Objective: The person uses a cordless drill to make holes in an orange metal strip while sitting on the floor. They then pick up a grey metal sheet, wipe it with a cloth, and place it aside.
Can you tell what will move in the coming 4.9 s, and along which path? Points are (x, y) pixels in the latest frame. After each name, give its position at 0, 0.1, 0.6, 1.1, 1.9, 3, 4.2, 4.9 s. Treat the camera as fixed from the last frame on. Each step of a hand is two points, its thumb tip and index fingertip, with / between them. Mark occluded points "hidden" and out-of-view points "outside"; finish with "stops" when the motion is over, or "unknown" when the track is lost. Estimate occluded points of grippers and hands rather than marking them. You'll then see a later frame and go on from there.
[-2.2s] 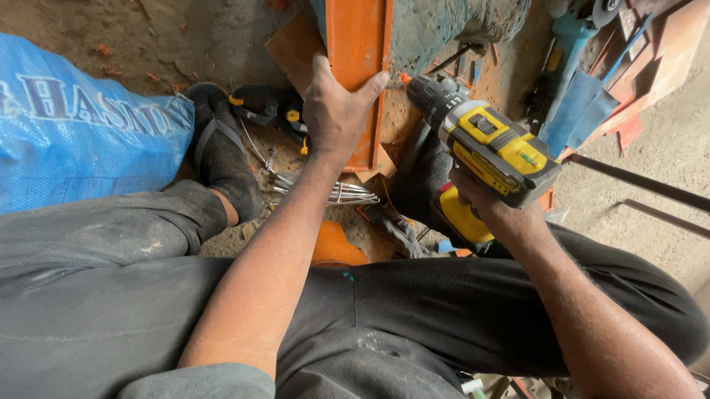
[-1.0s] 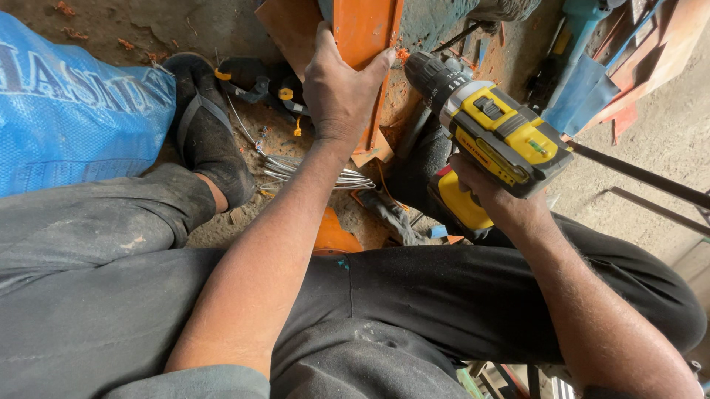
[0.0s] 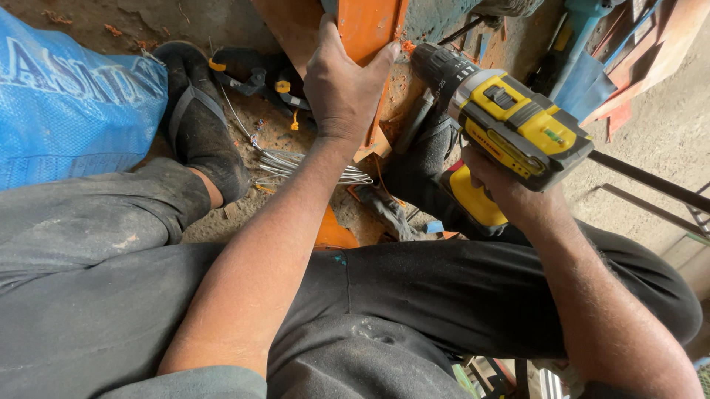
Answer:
yellow and black cordless drill: (508, 122) (509, 122) (510, 125) (501, 130) (499, 129) (549, 136) (520, 130) (507, 126)
left hand: (396, 45)/(347, 23) (395, 45)/(349, 23) (398, 47)/(353, 28) (398, 47)/(346, 22) (397, 47)/(348, 26) (392, 41)/(344, 28) (383, 63)/(346, 43) (383, 39)/(329, 1)
right hand: (467, 154)/(473, 144) (467, 153)/(473, 144) (465, 152)/(474, 140) (464, 153)/(470, 129) (462, 150)/(468, 128) (494, 163)/(504, 142) (470, 166)/(474, 146) (460, 160)/(466, 149)

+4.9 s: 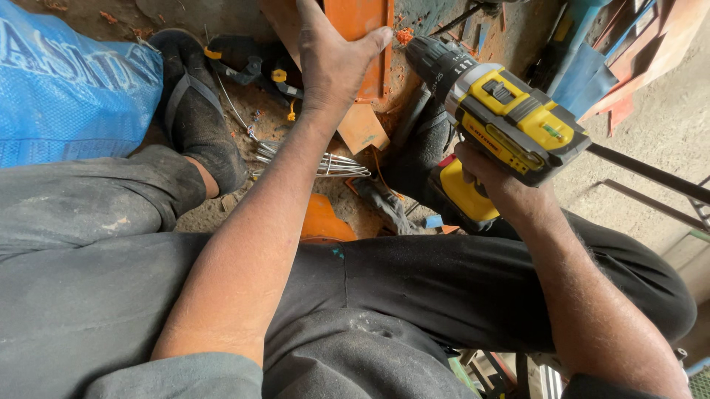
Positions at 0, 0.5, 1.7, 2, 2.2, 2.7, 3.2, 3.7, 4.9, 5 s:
yellow and black cordless drill: (508, 117) (503, 115) (484, 118) (483, 116) (484, 113) (483, 112) (484, 110) (481, 92) (539, 39) (533, 21)
orange strip with raised edges: (359, 22) (363, 23) (366, 27) (365, 27) (365, 26) (365, 26) (365, 28) (367, 11) outside outside
left hand: (385, 30)/outside (388, 31)/outside (393, 37)/outside (393, 37)/outside (392, 38)/outside (390, 39)/outside (395, 40)/outside (389, 38)/outside (353, 35)/outside (386, 92)/(387, 28)
right hand: (460, 151)/(466, 140) (459, 148)/(466, 140) (456, 149)/(464, 121) (455, 147)/(462, 122) (458, 143)/(463, 119) (457, 143)/(460, 121) (458, 142)/(465, 119) (451, 128)/(455, 105) (506, 46)/outside (496, 41)/outside

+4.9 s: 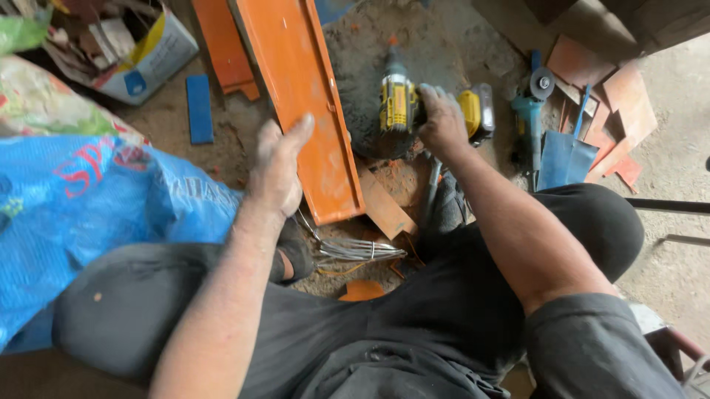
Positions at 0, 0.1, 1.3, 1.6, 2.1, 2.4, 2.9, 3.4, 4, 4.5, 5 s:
yellow and black cordless drill: (422, 109) (414, 104) (401, 112) stops
orange strip with raised edges: (300, 89) (310, 103) (248, 85) (248, 72) (308, 86) (392, 130) (522, 193) (524, 32) outside (452, 28) (452, 28)
flat tan-orange strip: (380, 204) (380, 204) (346, 173) (364, 180) (413, 199) (401, 198) (405, 240) outside outside (457, 0) (457, 0)
left hand: (311, 123)/(314, 109) (332, 139)/(331, 121) (215, 79)/(265, 75) (188, 75)/(262, 57) (252, 98)/(333, 106) (342, 172)/(396, 181) (379, 213)/(414, 225) (398, 172)/(398, 166) (412, 200)/(406, 181) (408, 211)/(404, 189) (401, 236)/(395, 216)
right hand: (421, 119)/(419, 89) (414, 119)/(414, 88) (360, 218)/(374, 179) (385, 220)/(382, 183) (471, 202)/(446, 155) (462, 198)/(400, 178) (464, 239)/(425, 194) (518, 68)/(539, 40) (475, 7)/outside (529, 8)/outside (488, 234)/(486, 229)

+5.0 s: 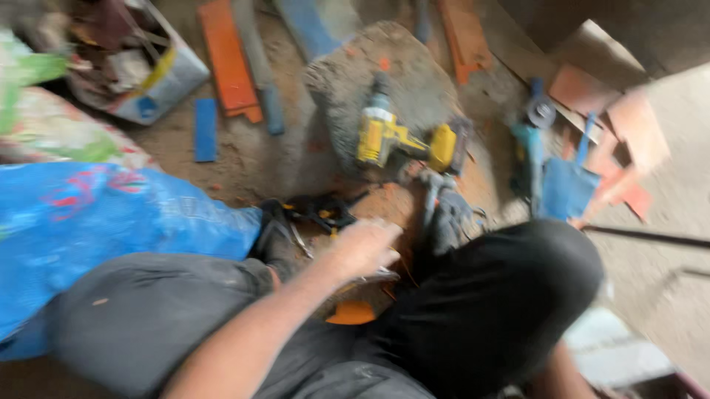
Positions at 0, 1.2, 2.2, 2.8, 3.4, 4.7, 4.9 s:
orange strip with pins and blue band: (574, 275) (574, 275) (586, 290) (588, 309) outside (225, 77) (214, 132)
long blue notched sheet: (557, 194) (557, 194) (557, 194) (557, 194) (557, 194) outside outside
machete with blue handle: hidden (645, 302) (631, 290) stops
left hand: (397, 256)/(392, 235) (377, 235)/(378, 210) (369, 233)/(367, 211) (379, 223)/(380, 200) (615, 321)/(551, 180) (184, 114)/(274, 84) (140, 147)/(271, 102)
right hand: (493, 253)/(492, 247) (504, 312)/(512, 320) (502, 294)/(519, 303) (511, 320)/(521, 326) (597, 325)/(647, 296) (673, 201)/outside (703, 129)/(707, 116)

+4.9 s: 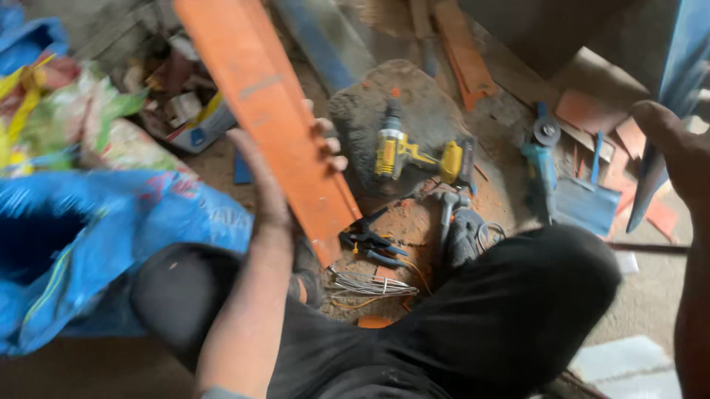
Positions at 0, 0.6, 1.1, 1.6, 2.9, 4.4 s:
orange strip with pins and blue band: (272, 116) (276, 115) (333, 155) (318, 240) (244, 16) hidden
long blue notched sheet: (677, 94) (274, 121) (318, 143) (295, 141) (260, 107) (273, 143)
left hand: (224, 130)/(305, 105) (253, 154)/(316, 136) (288, 167)/(353, 155) (239, 146)/(309, 122) (213, 148)/(306, 109) (218, 136)/(286, 110)
right hand: (632, 107)/(638, 101) (294, 199)/(310, 141) (314, 204)/(348, 148) (357, 193)/(354, 176) (359, 213)/(359, 191) (361, 211)/(349, 199)

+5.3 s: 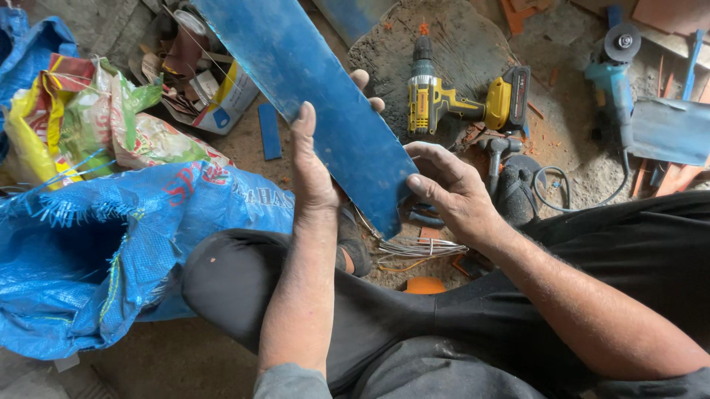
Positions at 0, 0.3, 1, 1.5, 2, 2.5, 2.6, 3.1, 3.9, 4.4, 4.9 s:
orange strip with pins and blue band: hidden outside (215, 61) (234, 54) (307, 100) (272, 119) (264, 125) (268, 123) (321, 106) (350, 76) (288, 94)
long blue notched sheet: (313, 98) (308, 91) (319, 130) (328, 126) (303, 111) (268, 149) (254, 158) (264, 166) (312, 118) (335, 113) (371, 94)
left hand: (302, 105)/(340, 71) (301, 115)/(317, 59) (301, 137)/(310, 81) (302, 122)/(302, 80) (327, 102)/(310, 90) (264, 125)/(284, 83) (235, 134)/(274, 86) (219, 129)/(279, 83) (325, 110)/(325, 108) (291, 114)/(368, 89) (281, 108)/(329, 93)
right hand: (413, 180)/(404, 155) (417, 184)/(409, 157) (416, 177)/(408, 159) (416, 176)/(407, 159) (405, 186)/(401, 162) (403, 205)/(398, 168) (426, 174)/(415, 148) (397, 229)/(383, 175) (391, 219)/(384, 165) (409, 175)/(401, 143) (436, 151)/(433, 143)

